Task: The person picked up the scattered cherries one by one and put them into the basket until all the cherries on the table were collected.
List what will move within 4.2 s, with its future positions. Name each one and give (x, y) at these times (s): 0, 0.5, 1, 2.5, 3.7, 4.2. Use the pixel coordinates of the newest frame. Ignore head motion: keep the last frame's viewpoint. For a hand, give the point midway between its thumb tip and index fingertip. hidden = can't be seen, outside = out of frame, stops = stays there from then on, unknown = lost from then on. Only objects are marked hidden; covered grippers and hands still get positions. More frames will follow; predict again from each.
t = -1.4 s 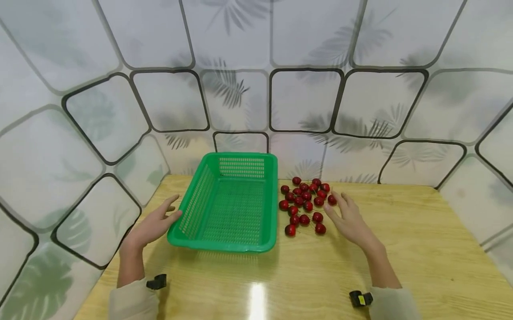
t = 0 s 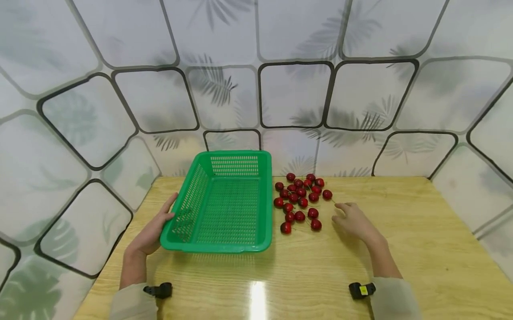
dark red cherry: (327, 195) (327, 195) (324, 199) (240, 204) (248, 242) (248, 242)
right hand: (333, 210) (337, 206) (338, 207) (254, 217) (252, 233) (252, 235)

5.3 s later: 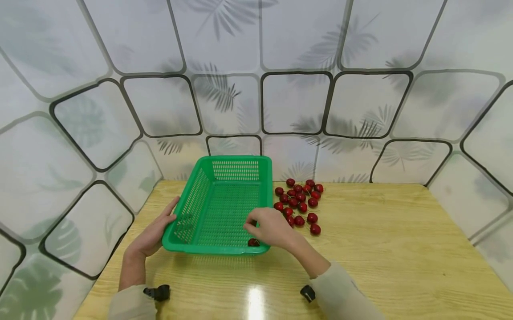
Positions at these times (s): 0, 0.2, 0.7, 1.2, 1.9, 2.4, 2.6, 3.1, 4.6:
dark red cherry: (315, 229) (315, 229) (315, 229) (315, 229) (315, 229) (311, 225) (309, 224) (305, 220) (245, 224)
right hand: (244, 228) (246, 225) (257, 215) (306, 198) (303, 218) (303, 227) (304, 226) (301, 213) (240, 221)

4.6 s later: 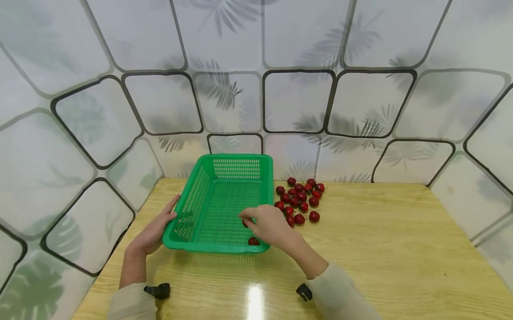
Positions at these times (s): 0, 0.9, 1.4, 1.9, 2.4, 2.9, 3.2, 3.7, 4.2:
dark red cherry: (246, 223) (243, 234) (241, 240) (241, 239) (239, 238) stops
right hand: (241, 220) (237, 225) (238, 228) (243, 229) (241, 226) (241, 225) (239, 225) (237, 223) (241, 206)

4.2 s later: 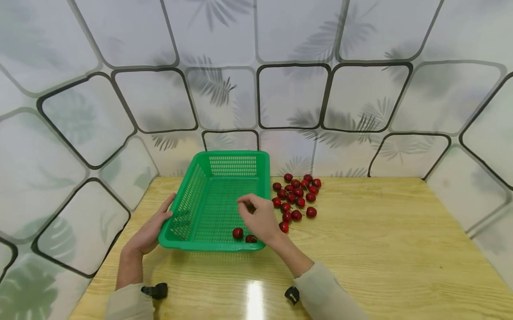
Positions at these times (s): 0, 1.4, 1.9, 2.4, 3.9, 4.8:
red cherry: (301, 203) (301, 203) (301, 203) (301, 203) (291, 195) (248, 217)
right hand: (237, 204) (322, 206) (319, 205) (316, 205) (304, 192) (259, 211)

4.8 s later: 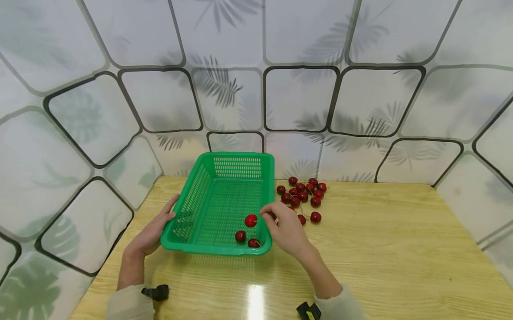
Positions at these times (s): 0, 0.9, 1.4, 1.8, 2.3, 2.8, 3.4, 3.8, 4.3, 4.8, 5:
red cherry: (251, 220) (256, 233) stops
right hand: (262, 215) (255, 226) (255, 226) (255, 226) (255, 226) (262, 218) (302, 202) (314, 211) (297, 234) stops

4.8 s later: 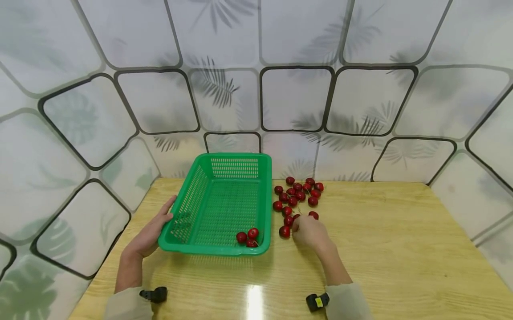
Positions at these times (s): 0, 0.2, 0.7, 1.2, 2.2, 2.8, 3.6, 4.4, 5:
bright red cherry: (285, 232) (285, 232) (286, 232) (284, 227) (268, 213) (252, 217) (237, 241) (228, 239) (223, 244)
right hand: (295, 234) (295, 235) (294, 236) (291, 232) (274, 220) (258, 224) (243, 240) (231, 237) (236, 240)

